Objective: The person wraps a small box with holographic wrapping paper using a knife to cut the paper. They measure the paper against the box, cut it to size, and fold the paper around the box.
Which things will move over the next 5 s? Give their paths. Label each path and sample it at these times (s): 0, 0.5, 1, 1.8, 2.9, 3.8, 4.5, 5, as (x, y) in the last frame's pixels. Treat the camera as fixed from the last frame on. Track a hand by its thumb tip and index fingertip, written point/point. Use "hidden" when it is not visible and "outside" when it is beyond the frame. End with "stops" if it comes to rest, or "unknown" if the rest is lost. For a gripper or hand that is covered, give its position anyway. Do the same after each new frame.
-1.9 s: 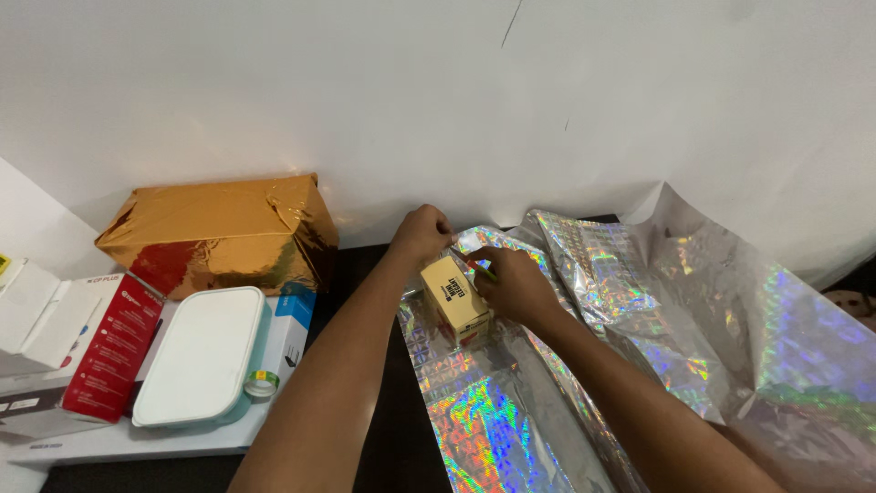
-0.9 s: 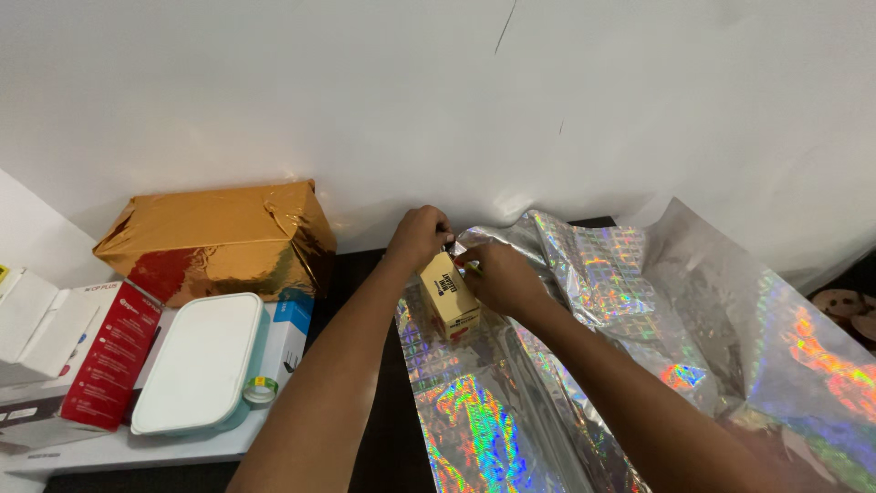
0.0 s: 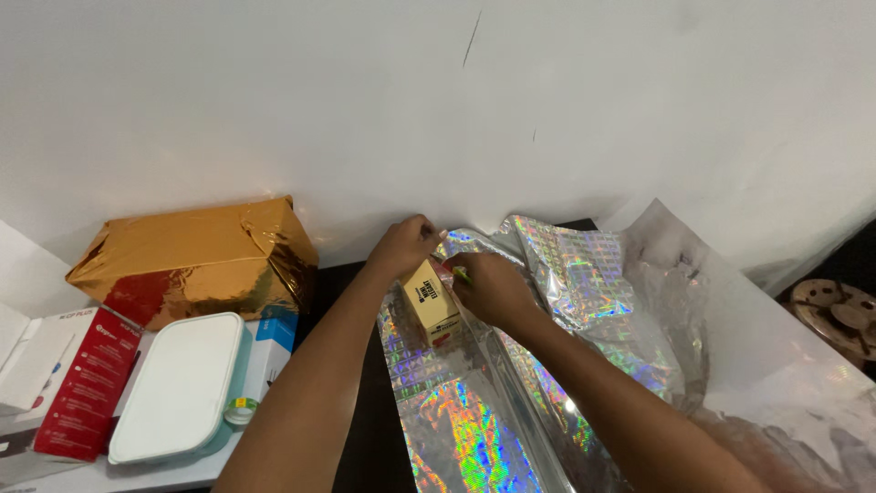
small cream-yellow box: (431, 300) (431, 300) (431, 300) (431, 300) (431, 300) (419, 283) (425, 299) (427, 301)
green-handled knife: (456, 271) (473, 283) (461, 267) (442, 249) (505, 260) stops
holographic wrapping paper with red side: (609, 349) (607, 343) (606, 347) (604, 351) (596, 337) (586, 334) (598, 342) (607, 345)
left hand: (441, 236)/(428, 235) (431, 240)/(425, 231) (438, 236)/(437, 228) (433, 232)/(437, 231) (389, 269)/(388, 278) (455, 305)/(413, 241) (469, 334)/(415, 245) (465, 335)/(415, 244)
right hand: (455, 279)/(446, 266) (476, 293)/(468, 270) (459, 273)/(453, 258) (452, 276)/(444, 258) (498, 272)/(495, 245) (495, 276)/(490, 244) (495, 276)/(499, 240) (499, 272)/(502, 238)

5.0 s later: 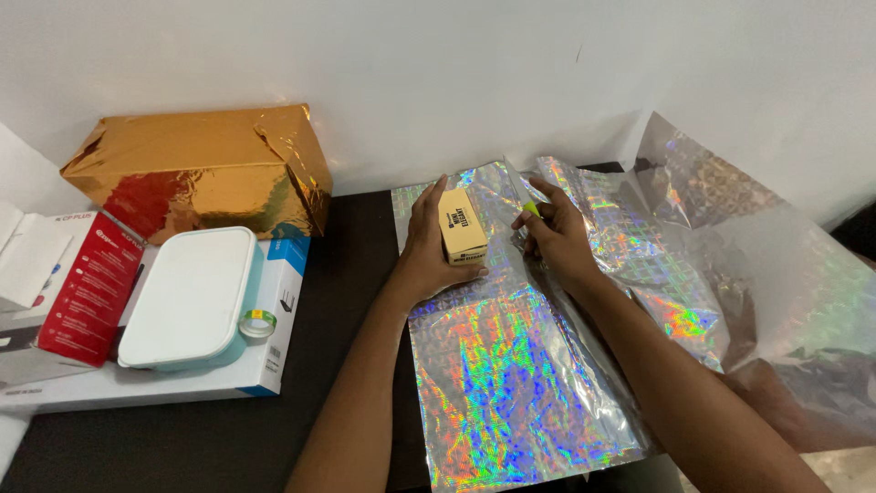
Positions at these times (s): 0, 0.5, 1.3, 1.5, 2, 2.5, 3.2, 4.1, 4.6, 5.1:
small cream-yellow box: (461, 227) (465, 229) (462, 229) (460, 229) (456, 222) (392, 193) (442, 198) (464, 229) (494, 246) (491, 246)
green-handled knife: (528, 205) (543, 202) (611, 181) (620, 181) (544, 216) (552, 247) (548, 259) (528, 199) (510, 201) (546, 195)
holographic wrapping paper with red side: (630, 294) (637, 301) (628, 301) (630, 303) (629, 318) (625, 325) (623, 324) (591, 302) (607, 305) (618, 315)
left hand: (486, 277)/(441, 178) (485, 279)/(447, 178) (484, 284)/(447, 179) (486, 284)/(444, 178) (487, 271)/(442, 175) (422, 213)/(385, 167) (432, 217)/(414, 181) (470, 233)/(434, 220) (508, 276)/(479, 200) (505, 276)/(481, 207)
right hand: (524, 216)/(529, 181) (541, 202)/(542, 183) (611, 172)/(600, 167) (612, 177)/(605, 179) (527, 227)/(530, 235) (539, 256)/(548, 252) (536, 270)/(529, 247) (516, 210)/(518, 190) (515, 214)/(508, 210) (548, 186)/(535, 193)

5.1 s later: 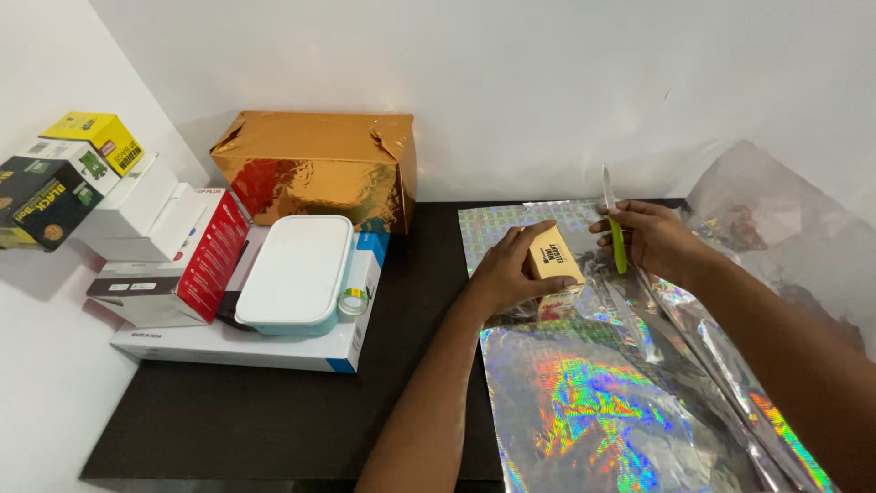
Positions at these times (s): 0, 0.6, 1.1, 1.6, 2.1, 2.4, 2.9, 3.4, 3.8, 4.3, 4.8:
small cream-yellow box: (556, 260) (551, 270) (551, 270) (543, 251) (528, 216) (538, 234) (523, 261) (523, 261) (523, 261) (532, 245) (617, 239)
green-handled knife: (613, 219) (601, 207) (602, 233) (559, 249) (539, 214) (547, 241) (467, 194) (323, 247) (336, 242) stops
holographic wrapping paper with red side: (677, 342) (674, 338) (671, 339) (677, 335) (674, 331) (680, 332) (673, 323) (651, 314) (654, 323) (677, 340) (652, 345)
left hand: (569, 289)/(549, 223) (491, 246)/(467, 203) (485, 237)/(462, 198) (480, 235)/(458, 202) (474, 234)/(451, 204) (474, 236)/(451, 205) (478, 236)/(458, 212) (482, 234)/(455, 205) (480, 231)/(462, 203) (478, 245)/(460, 211) (445, 238)/(433, 210)
right hand: (615, 211)/(600, 216) (584, 221)/(585, 228) (581, 242)/(595, 240) (534, 273)/(571, 228) (514, 239)/(550, 205) (518, 259)/(556, 229) (497, 205)/(487, 204) (341, 255)/(328, 242) (442, 229)/(444, 208) (529, 276)/(553, 232) (621, 263)/(648, 226)

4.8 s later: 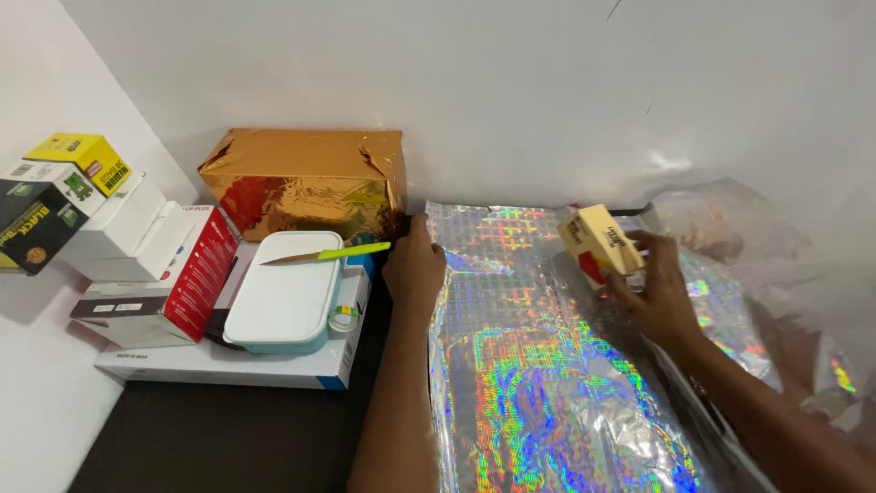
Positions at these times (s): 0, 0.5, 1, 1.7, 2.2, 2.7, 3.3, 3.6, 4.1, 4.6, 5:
small cream-yellow box: (600, 246) (695, 223) (531, 231) (547, 238) (539, 248) (604, 211) (537, 253) (532, 246) (539, 256) (523, 265) (519, 263)
holographic wrapping paper with red side: (637, 349) (651, 350) (654, 348) (656, 340) (654, 342) (643, 354) (648, 354) (644, 350) (645, 342) (633, 349) (638, 347)
left hand: (434, 246)/(422, 218) (441, 251)/(427, 221) (453, 245)/(440, 215) (485, 270)/(476, 266) (480, 278)/(467, 238) (484, 283)/(469, 232) (480, 288)/(474, 234) (479, 273)/(467, 229) (476, 261)/(473, 232) (489, 246)/(488, 217) (495, 245)/(494, 215)
right hand: (606, 269)/(630, 234) (709, 221)/(736, 211) (546, 242)/(556, 210) (545, 268)/(567, 233) (560, 269)/(573, 239) (614, 239)/(622, 231) (563, 269)/(562, 239) (559, 267)/(566, 237) (527, 292)/(559, 266) (535, 273)/(543, 262) (529, 285)/(534, 257)

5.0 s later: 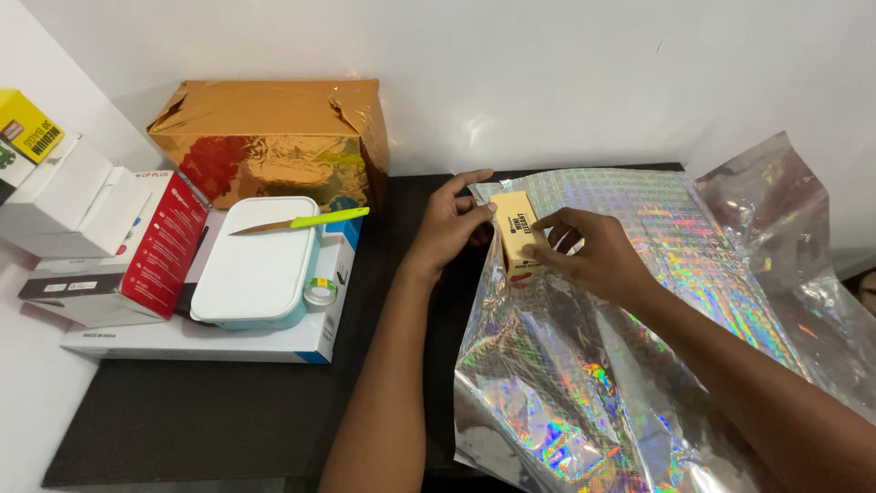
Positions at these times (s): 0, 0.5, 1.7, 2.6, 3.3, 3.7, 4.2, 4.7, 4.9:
small cream-yellow box: (519, 234) (507, 221) (502, 225) (507, 226) (494, 223) (516, 217) (517, 227) (520, 225) (521, 236)
holographic wrapping paper with red side: (650, 322) (646, 311) (641, 311) (648, 309) (651, 312) (640, 316) (638, 321) (639, 322) (635, 330)
left hand: (492, 210)/(491, 174) (469, 217)/(473, 181) (482, 210)/(486, 169) (493, 232)/(501, 174) (472, 197)/(431, 167) (458, 205)/(432, 166) (470, 193)/(449, 159) (507, 197)/(482, 155) (518, 209)/(496, 165)
right hand: (530, 255)/(536, 222) (518, 261)/(520, 217) (499, 271)/(501, 207) (502, 270)/(502, 214) (479, 265)/(494, 211) (504, 251)/(525, 209) (525, 226)/(530, 207) (532, 228)/(519, 215) (531, 228)/(521, 221)

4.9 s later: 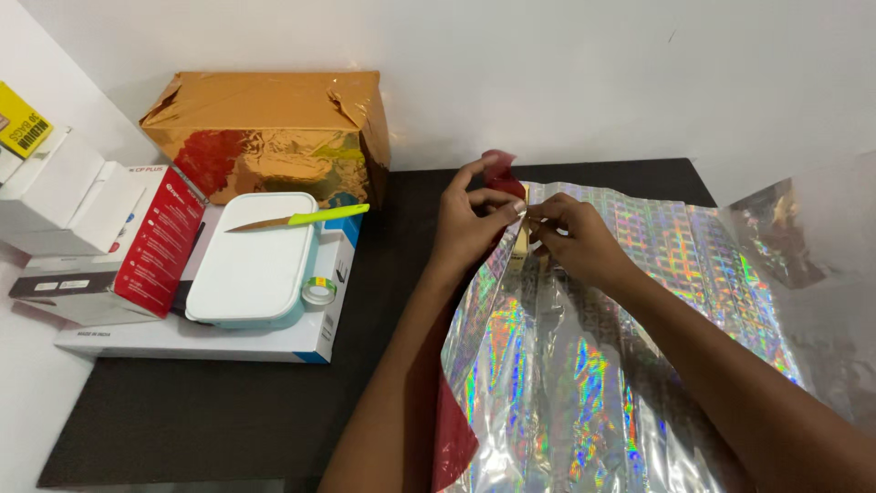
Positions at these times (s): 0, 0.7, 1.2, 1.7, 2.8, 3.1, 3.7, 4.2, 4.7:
small cream-yellow box: (521, 233) hidden hidden hidden (551, 183) (555, 185) (570, 196) (567, 188) (561, 196)
holographic wrapping paper with red side: (637, 329) (636, 326) (632, 328) (634, 336) (617, 349) (614, 351) (599, 349) (584, 341) (572, 327)
left hand: (518, 205)/(496, 161) (514, 218)/(499, 168) (536, 240)/(499, 144) (531, 236)/(531, 173) (517, 187)/(529, 168) (522, 183)/(533, 167) (538, 193)/(546, 178) (538, 183)/(544, 172) (514, 188)/(522, 182)
right hand: (532, 225)/(521, 218) (504, 177)/(517, 196) (525, 173)/(529, 181) (565, 168)/(568, 177) (602, 288)/(614, 254) (635, 277)/(667, 277) (601, 255)/(605, 233) (630, 193)/(627, 167) (620, 189)/(620, 185)

